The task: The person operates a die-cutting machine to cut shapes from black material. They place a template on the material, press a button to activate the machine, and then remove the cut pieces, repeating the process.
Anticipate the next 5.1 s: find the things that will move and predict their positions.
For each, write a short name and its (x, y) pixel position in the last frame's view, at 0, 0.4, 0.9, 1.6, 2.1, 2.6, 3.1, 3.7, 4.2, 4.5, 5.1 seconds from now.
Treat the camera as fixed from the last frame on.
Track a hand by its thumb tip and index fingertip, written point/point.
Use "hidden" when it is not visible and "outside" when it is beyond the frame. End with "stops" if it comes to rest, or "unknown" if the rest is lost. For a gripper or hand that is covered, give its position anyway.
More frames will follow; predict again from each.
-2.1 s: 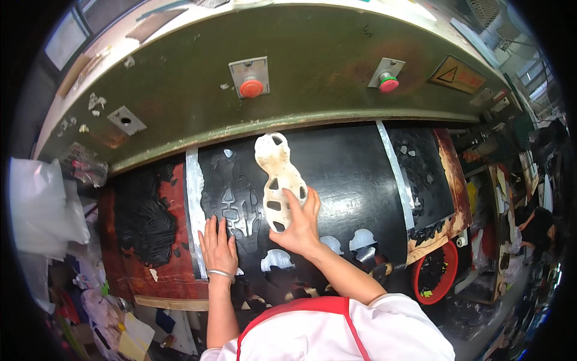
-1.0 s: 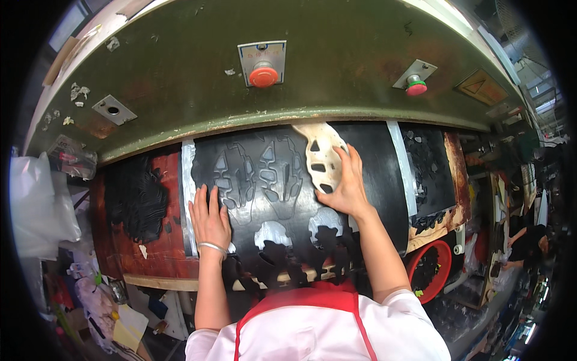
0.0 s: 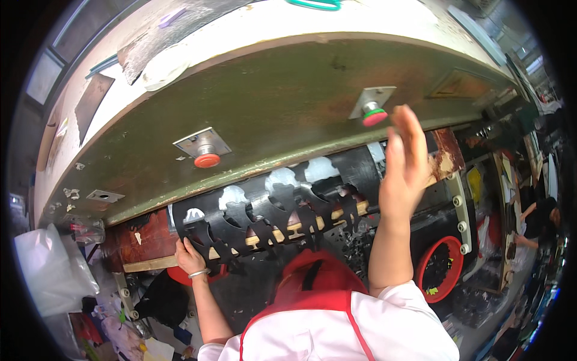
cream sole-shaped cutting die: (293, 174) (293, 174) (293, 174) (388, 236) (346, 214) (332, 170) (332, 170) (332, 170) (332, 202) (356, 236) (447, 243)
black rubber sheet: (275, 199) (282, 212) (275, 247) (281, 264) (283, 255) (273, 221) (273, 203) (311, 242) (326, 282) stops
red-brown wooden sliding table: (279, 203) (283, 209) (282, 240) (292, 254) (292, 254) (283, 223) (280, 205) (316, 158) (291, 218) stops
left hand: (185, 239)/(183, 237) (187, 242)/(188, 244) (193, 291)/(192, 285) (233, 285)/(223, 271) (205, 293)/(197, 279) (195, 264)/(190, 263) (176, 231)/(173, 229) (185, 245)/(184, 243) (193, 278)/(185, 270) (273, 270)/(263, 255) (312, 296)/(309, 284)
right hand: (388, 143)/(401, 116) outside (308, 266)/(323, 233) (376, 268)/(405, 241) (348, 250)/(367, 221) (361, 134)/(405, 115) (357, 138)/(400, 119) (364, 210)/(369, 211) (325, 238)/(341, 202) (347, 263)/(363, 225) (428, 261)/(446, 251)

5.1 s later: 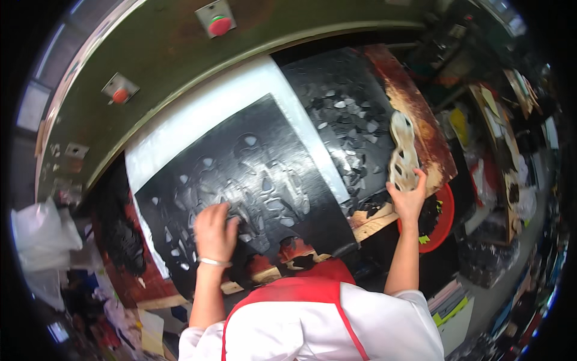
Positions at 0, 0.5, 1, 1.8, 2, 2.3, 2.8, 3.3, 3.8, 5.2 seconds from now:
cream sole-shaped cutting die: (403, 153) (398, 169) stops
black rubber sheet: (248, 194) (248, 194) (225, 222) (213, 229) (207, 230) (195, 244) (196, 241) (182, 251) (209, 234) (204, 244)
bunch of black cut-out pieces: (275, 185) (276, 186) (143, 122) (209, 199) (143, 152) (77, 123) (186, 240) (190, 236) (82, 186) (144, 250)
left hand: (238, 223)/(229, 207) (295, 210)/(299, 205) (93, 129)/(109, 116) (177, 189)/(189, 189) (98, 135)/(110, 132) (35, 126)/(43, 119) (201, 268)/(197, 261) (167, 237)/(175, 233) (42, 198)/(48, 189) (119, 250)/(127, 247)
right hand: (388, 183)/(411, 169) (333, 208)/(340, 210) (295, 220)/(306, 230) (274, 254)/(279, 250) (281, 257)/(282, 247) (271, 261)/(273, 254) (235, 269)/(236, 268) (220, 273)/(232, 264) (222, 256)/(233, 267) (196, 258)/(206, 259)

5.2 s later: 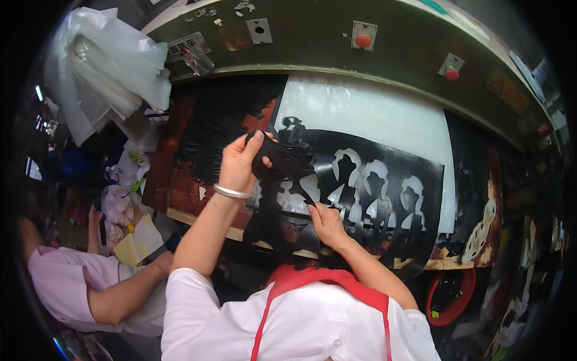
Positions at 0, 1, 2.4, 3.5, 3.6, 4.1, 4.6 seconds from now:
black rubber sheet: (347, 199) (340, 189) (325, 193) (261, 327) (258, 344) outside outside
bunch of black cut-out pieces: (281, 161) (110, 97) (210, 146) hidden hidden hidden hidden
left hand: (262, 137)/(272, 142) (69, 69)/(87, 58) (268, 195)/(258, 186) (264, 360)/(262, 360) outside outside outside
right hand: (306, 207)/(311, 216) (314, 245)/(315, 234) (441, 233)/(448, 235) (305, 251)/(313, 240) (283, 285)/(289, 270) outside/(223, 360) outside

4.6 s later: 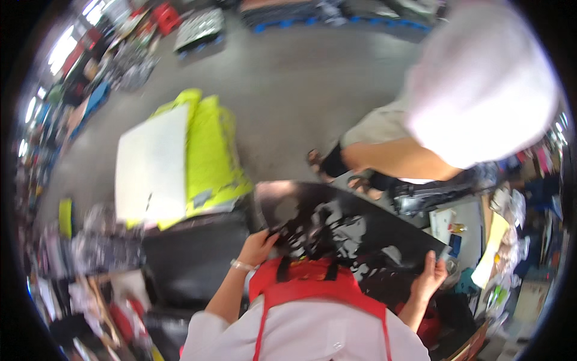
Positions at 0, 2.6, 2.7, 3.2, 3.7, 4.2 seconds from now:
black rubber sheet: (343, 236) (436, 139) stops
left hand: (276, 236)/(272, 237) (321, 162)/(320, 165) (315, 170)/(313, 174) (265, 214)/(266, 218) (301, 247)/(304, 250) (308, 276)/(314, 275)
right hand: (430, 254)/(428, 253) (532, 130)/(539, 125) (533, 126)/(542, 121) (531, 135)/(547, 137) (376, 135)/(371, 131) (344, 206)/(345, 202)

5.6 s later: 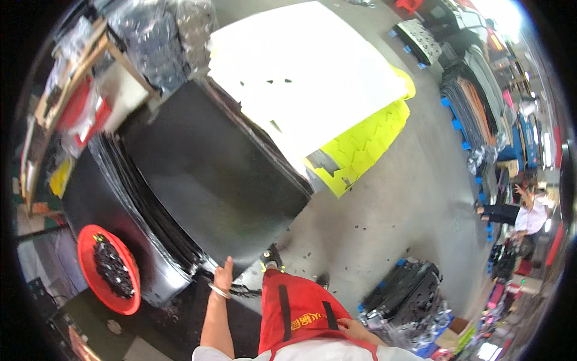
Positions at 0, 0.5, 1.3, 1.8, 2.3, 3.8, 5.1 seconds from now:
black rubber sheet: (212, 176) (304, 301) outside outside outside outside outside
left hand: (231, 257)/(227, 267) (353, 354)/(346, 340) outside outside outside outside outside
right hand: (336, 327)/(337, 321) (378, 313)/(362, 310) outside outside outside outside unknown

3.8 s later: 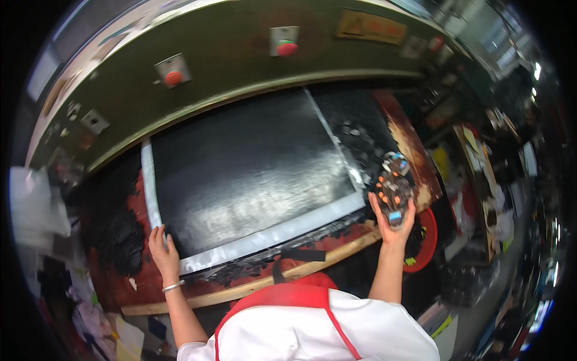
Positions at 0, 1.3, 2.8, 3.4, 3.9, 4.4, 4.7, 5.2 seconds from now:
cream sole-shaped cutting die: (394, 190) (187, 153) (192, 163) (244, 159) (231, 155) (225, 145) stops
black rubber sheet: (252, 171) (223, 144) (220, 152) (219, 174) (227, 142) (204, 132) stops
red-brown wooden sliding table: (261, 208) (204, 176) (195, 193) (195, 193) (198, 174) (209, 141) (215, 141) (211, 168)
left hand: (169, 235)/(163, 225) (169, 210)/(163, 198) (171, 204)/(161, 192) (187, 239)/(172, 222) (168, 203)/(162, 188) (180, 184)/(180, 185) (181, 188)/(180, 189) (188, 221)/(188, 223)
right hand: (411, 200)/(394, 184) (276, 91)/(280, 89) (188, 200)/(186, 160) (237, 211)/(244, 174) (229, 152)/(240, 123) (284, 73)/(297, 74) (271, 147)/(274, 141) (258, 165)/(259, 149)

